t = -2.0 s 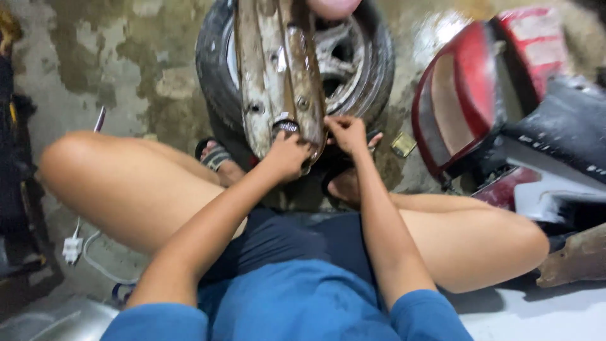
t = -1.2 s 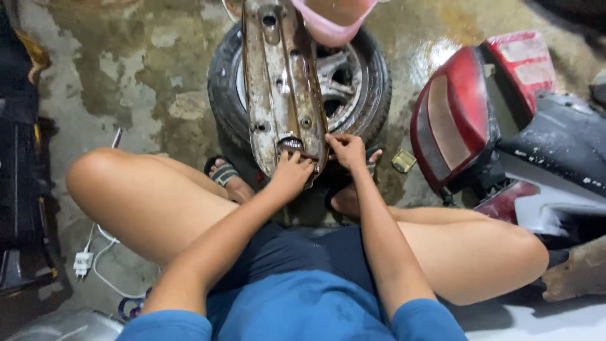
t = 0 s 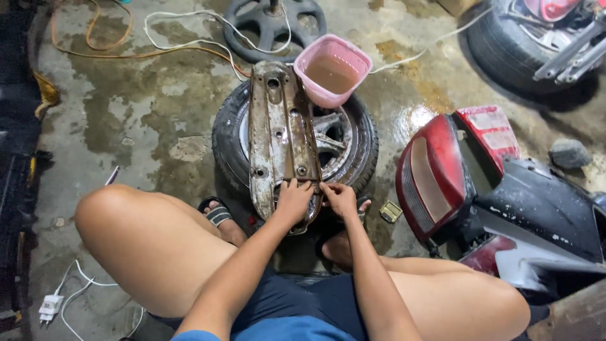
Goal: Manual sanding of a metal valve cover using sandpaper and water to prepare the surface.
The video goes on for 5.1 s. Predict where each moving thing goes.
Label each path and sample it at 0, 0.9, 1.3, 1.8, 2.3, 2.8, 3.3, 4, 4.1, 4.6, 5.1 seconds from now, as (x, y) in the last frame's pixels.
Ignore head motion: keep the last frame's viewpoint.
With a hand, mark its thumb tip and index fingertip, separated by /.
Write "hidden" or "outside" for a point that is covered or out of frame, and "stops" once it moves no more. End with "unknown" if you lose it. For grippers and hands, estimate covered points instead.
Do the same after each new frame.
rusty metal valve cover: (282, 137) (280, 141) (269, 138) (264, 144) (267, 138) (271, 140) (273, 143) (271, 139) (270, 138) (272, 137) (274, 142)
brown sandpaper piece: (307, 185) (286, 156) (280, 150) (281, 154) (290, 152) (296, 158) (294, 153) (291, 139) (291, 139) (271, 140) (270, 144)
left hand: (304, 197)/(312, 188) (282, 143)/(282, 140) (274, 144)/(274, 141) (296, 165)/(293, 158) (287, 166)/(294, 155) (294, 162)/(296, 161) (294, 167)/(303, 157) (297, 156)/(301, 143) (296, 156)/(300, 142) (274, 147)/(272, 143) (271, 140)/(267, 139)
right hand: (319, 186)/(323, 186) (318, 181)/(324, 180) (291, 163)/(300, 158) (296, 130)/(301, 129) (298, 118)/(303, 127) (302, 119)/(304, 128) (303, 122)/(307, 132) (301, 117)/(306, 127) (300, 116)/(306, 126) (300, 114)/(302, 112) (302, 118)/(309, 111)

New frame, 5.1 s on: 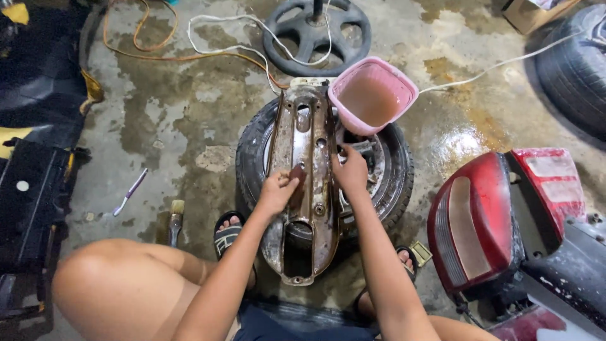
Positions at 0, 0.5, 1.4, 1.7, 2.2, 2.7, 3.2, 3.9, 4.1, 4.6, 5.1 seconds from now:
brown sandpaper piece: (296, 182) (305, 179) (309, 179) (313, 177) (316, 175) (301, 176) (307, 185) (310, 177) (304, 167) (303, 172) (310, 180)
left hand: (298, 179)/(294, 175) (299, 172)/(296, 171) (301, 172)/(295, 172) (304, 174)/(297, 174) (290, 171)/(282, 166) (292, 176)/(293, 173) (298, 188)/(299, 186) (303, 192)/(305, 189) (304, 194)/(306, 194) (299, 187)/(303, 193) (273, 165)/(271, 160)
right hand: (335, 156)/(343, 148) (319, 161)/(303, 168) (304, 182)/(314, 169) (305, 179)/(316, 170) (321, 191)/(323, 182) (298, 189)/(296, 182) (307, 202)/(298, 185) (294, 181)/(293, 182) (288, 182)/(310, 166) (290, 186)/(300, 175) (287, 200)/(306, 178)

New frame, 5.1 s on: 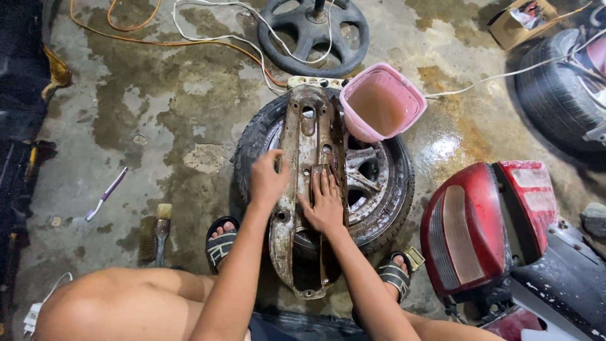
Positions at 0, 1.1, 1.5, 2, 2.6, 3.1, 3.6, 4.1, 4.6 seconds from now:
brown sandpaper piece: (320, 177) (321, 160) (323, 168) (323, 164) (323, 160) (327, 146) stops
left hand: (287, 162)/(283, 156) (282, 163)/(277, 146) stops
right hand: (298, 198)/(314, 175) (295, 178)/(314, 159) (291, 189)/(317, 168) (300, 207)/(322, 183) (298, 178)/(316, 160) (295, 167)/(320, 146) (305, 216)/(325, 189) (298, 173)/(322, 150) (299, 170)/(323, 147)

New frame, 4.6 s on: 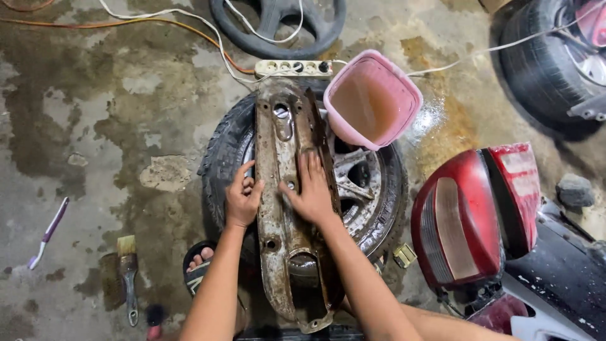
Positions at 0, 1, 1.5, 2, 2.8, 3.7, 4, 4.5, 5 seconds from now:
left hand: (260, 180)/(254, 163) (262, 180)/(256, 164) (262, 180)/(255, 163) (262, 188)/(256, 170) (263, 183)/(256, 165) stops
right hand: (278, 186)/(302, 154) (278, 184)/(304, 153) (283, 187)/(309, 161) (292, 210)/(316, 180) (286, 195)/(311, 166) (292, 214)/(315, 183) (295, 225)/(319, 193) (280, 162)/(305, 137) (291, 216)/(316, 188)

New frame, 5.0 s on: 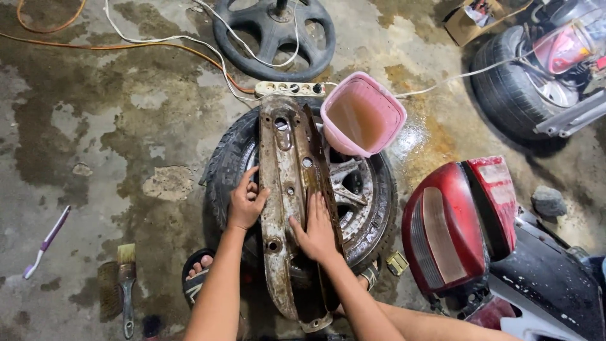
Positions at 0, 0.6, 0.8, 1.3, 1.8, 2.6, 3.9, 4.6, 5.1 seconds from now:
brown sandpaper piece: hidden hidden hidden hidden hidden (301, 146) (297, 148) (302, 175) (302, 151)
right hand: (288, 219)/(312, 194) (285, 191)/(307, 172) (295, 241)/(315, 210) (277, 164)/(300, 139) (284, 239)/(305, 202) (277, 167)/(297, 145) (274, 170)/(294, 148) (282, 196)/(298, 171) (279, 172)/(297, 150)

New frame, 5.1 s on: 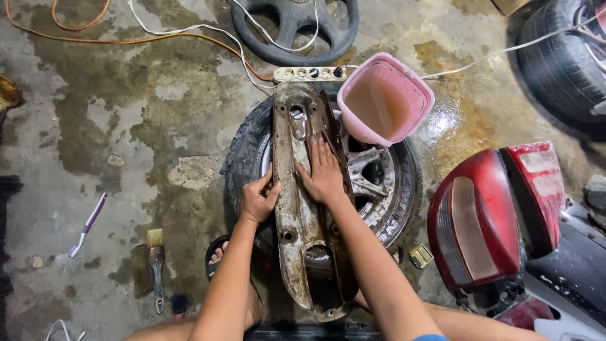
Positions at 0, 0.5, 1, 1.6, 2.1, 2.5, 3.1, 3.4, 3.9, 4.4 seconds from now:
brown sandpaper piece: (318, 143) (323, 183) (315, 170) (318, 153) (332, 201) (325, 171) (317, 137) (321, 158) (328, 195) (316, 128)
right hand: (295, 165)/(313, 142) (303, 210)/(321, 181) (301, 193)/(313, 168) (300, 171)/(314, 150) (314, 223)/(332, 199) (307, 190)/(326, 170) (294, 153)/(315, 138) (303, 176)/(319, 157) (305, 216)/(325, 193) (291, 147)/(313, 130)

